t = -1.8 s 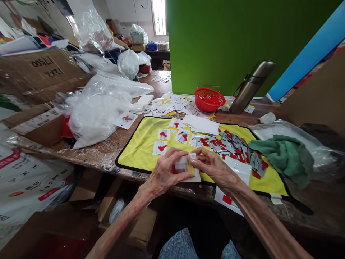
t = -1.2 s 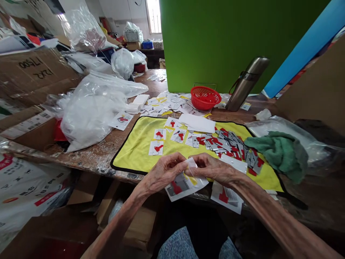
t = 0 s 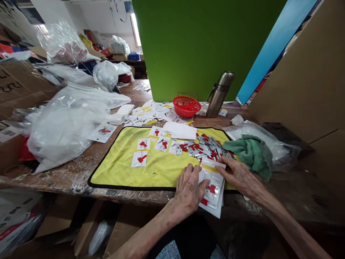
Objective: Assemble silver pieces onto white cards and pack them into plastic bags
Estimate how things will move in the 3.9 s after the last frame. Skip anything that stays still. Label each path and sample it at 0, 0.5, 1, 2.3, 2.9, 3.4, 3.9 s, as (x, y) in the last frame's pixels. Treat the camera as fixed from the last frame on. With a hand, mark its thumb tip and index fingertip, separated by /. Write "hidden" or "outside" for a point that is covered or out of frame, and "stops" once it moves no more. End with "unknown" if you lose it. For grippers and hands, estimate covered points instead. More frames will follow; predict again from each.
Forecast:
white and clear plastic bag: (211, 184) (210, 176) stops
white and clear plastic bag: hidden (181, 130) (178, 129) (182, 134) (187, 134) (183, 130) (159, 175)
left hand: (205, 181)/(201, 172) (187, 142)/(184, 140) (189, 144)/(186, 141) (174, 134)/(174, 133) (179, 133)/(174, 130) (180, 126)/(178, 130) (153, 166)/(155, 165)
right hand: (215, 166)/(216, 169) (193, 132)/(192, 131) (181, 128)/(182, 127) (189, 136)/(188, 133) (194, 128)/(192, 129) (192, 125)/(193, 127) (167, 170)/(175, 175)

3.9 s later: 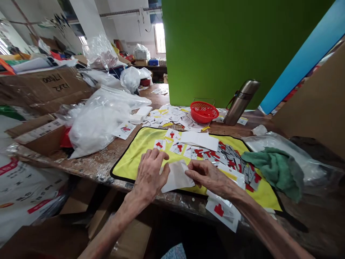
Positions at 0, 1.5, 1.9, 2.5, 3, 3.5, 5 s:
white and clear plastic bag: (177, 176) (180, 178) (176, 182) (152, 164) (149, 158) (150, 159) (178, 169)
white card with red-tabbed silver piece: (156, 158) (156, 158) (156, 158) (156, 158) (156, 158) (155, 158) (171, 171)
left hand: (171, 167)/(172, 166) (170, 175)/(167, 165) (168, 173)/(170, 173) (157, 172)/(152, 165) (148, 151)/(151, 154) (147, 153)/(150, 156) (182, 181)/(177, 160)
right hand: (184, 172)/(192, 179) (179, 180)/(175, 182) (174, 182)/(176, 188) (167, 169)/(169, 173) (155, 155)/(158, 159) (154, 157)/(155, 159) (173, 165)/(178, 166)

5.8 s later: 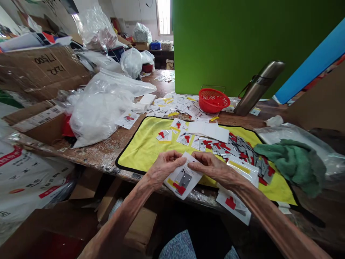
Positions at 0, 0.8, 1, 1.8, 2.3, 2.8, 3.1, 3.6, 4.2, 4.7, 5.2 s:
white and clear plastic bag: (183, 176) (200, 178) stops
white and clear plastic bag: hidden (213, 131) (214, 130) (193, 155) (184, 149) (188, 147) (184, 148) (185, 148) (178, 149) (188, 151) (179, 159)
white card with red-tabbed silver piece: (183, 181) (203, 179) stops
left hand: (189, 158)/(183, 161) (210, 130)/(205, 124) (205, 127)/(204, 125) (204, 142)/(202, 144) (191, 152)/(186, 160) (184, 156)/(185, 165) (186, 158)/(186, 166) (181, 158)/(177, 168) (181, 161)/(178, 169) (180, 154)/(174, 151) (180, 155)/(174, 152)
right hand: (188, 163)/(188, 167) (220, 144)/(219, 147) (229, 139)/(228, 141) (208, 141)/(205, 141) (185, 157)/(193, 166) (186, 158)/(185, 161) (189, 157)/(183, 161) (189, 158)/(184, 165) (190, 159)/(183, 163) (188, 156)/(186, 163) (182, 161)/(183, 168)

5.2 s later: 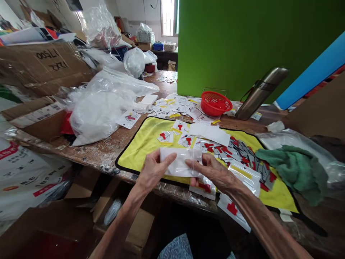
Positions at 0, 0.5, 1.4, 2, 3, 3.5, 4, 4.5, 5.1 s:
white and clear plastic bag: (181, 162) (182, 169) (174, 141) (173, 142) (189, 157) (192, 157) (191, 158) (193, 157) (195, 160)
white card with red-tabbed silver piece: (187, 140) (187, 140) (185, 139) (184, 139) (200, 150) (201, 150) (195, 155) (191, 157) (189, 159)
left hand: (182, 158)/(176, 154) (191, 190)/(187, 156) (183, 127)/(179, 138) (183, 128)/(179, 139) (197, 171)/(193, 145) (200, 170)/(196, 147) (200, 172)/(197, 149) (188, 160)/(180, 139) (182, 161)/(180, 159)
right hand: (184, 164)/(185, 171) (178, 174)/(180, 176) (187, 139)/(190, 137) (189, 134)/(193, 133) (200, 154)/(201, 156) (197, 153)/(207, 159) (191, 161)/(196, 162) (195, 163)/(192, 159) (199, 168)/(189, 158)

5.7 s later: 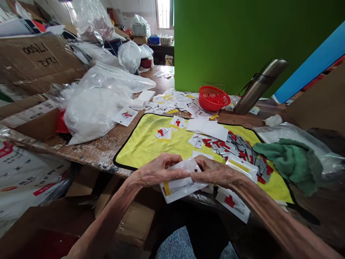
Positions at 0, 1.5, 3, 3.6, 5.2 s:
white and clear plastic bag: (182, 181) (195, 172) stops
white and clear plastic bag: hidden (213, 128) (202, 141) (193, 149) hidden
white card with red-tabbed silver piece: (180, 183) (194, 172) hidden hidden hidden
left hand: (191, 173)/(181, 175) (206, 126)/(206, 126) (184, 153)/(185, 161) (187, 146)/(180, 139) unknown
right hand: (186, 180)/(187, 180) (230, 132)/(228, 129) (197, 152)/(198, 159) (196, 151)/(194, 155) (165, 131)/(167, 137)

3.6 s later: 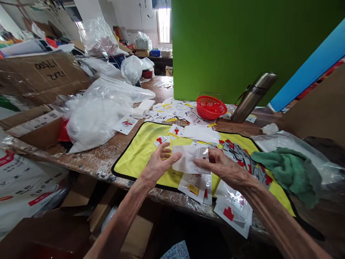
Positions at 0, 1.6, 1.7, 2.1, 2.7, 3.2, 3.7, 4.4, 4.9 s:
white and clear plastic bag: (190, 159) hidden (151, 144) (151, 145) (152, 143) (159, 147) (174, 159) (177, 157) (177, 158)
white card with red-tabbed silver piece: (161, 142) (162, 142) (161, 142) (161, 141) (164, 137) (180, 135) (184, 158) (176, 158) (174, 160)
right hand: (192, 161)/(191, 165) (164, 139)/(165, 145) (162, 139)/(165, 142) (160, 140)/(164, 138) (160, 134)/(164, 133) (176, 139)/(179, 136) (184, 163)/(183, 155) (182, 151)/(192, 157) (176, 158)/(184, 159)

